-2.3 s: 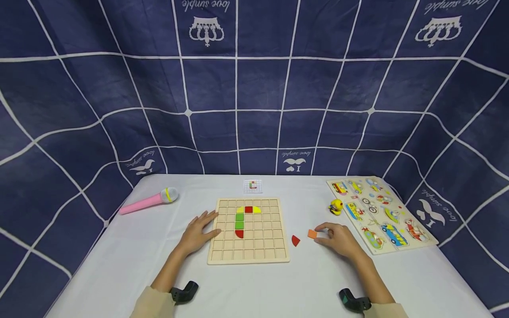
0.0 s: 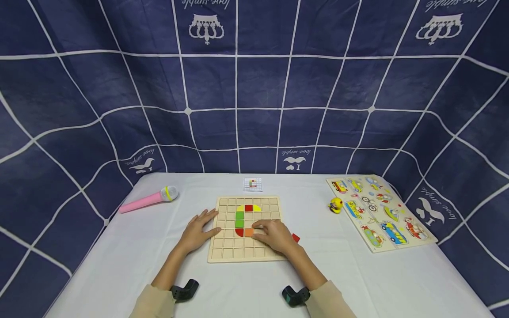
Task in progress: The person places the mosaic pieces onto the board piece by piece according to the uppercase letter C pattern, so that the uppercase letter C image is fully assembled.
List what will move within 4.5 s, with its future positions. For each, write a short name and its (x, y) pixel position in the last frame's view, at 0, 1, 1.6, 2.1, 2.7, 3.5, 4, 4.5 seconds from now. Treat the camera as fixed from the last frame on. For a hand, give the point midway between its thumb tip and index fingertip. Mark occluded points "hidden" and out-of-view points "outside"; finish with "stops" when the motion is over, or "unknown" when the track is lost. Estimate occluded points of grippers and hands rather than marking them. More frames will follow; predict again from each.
red quarter-circle mosaic piece: (296, 238) (295, 238) (294, 236) (295, 234) (295, 233) (293, 239) (294, 236) (281, 227)
right hand: (249, 234) (290, 243) (294, 240) (296, 237) (292, 236) (291, 242) (291, 240) (279, 231)

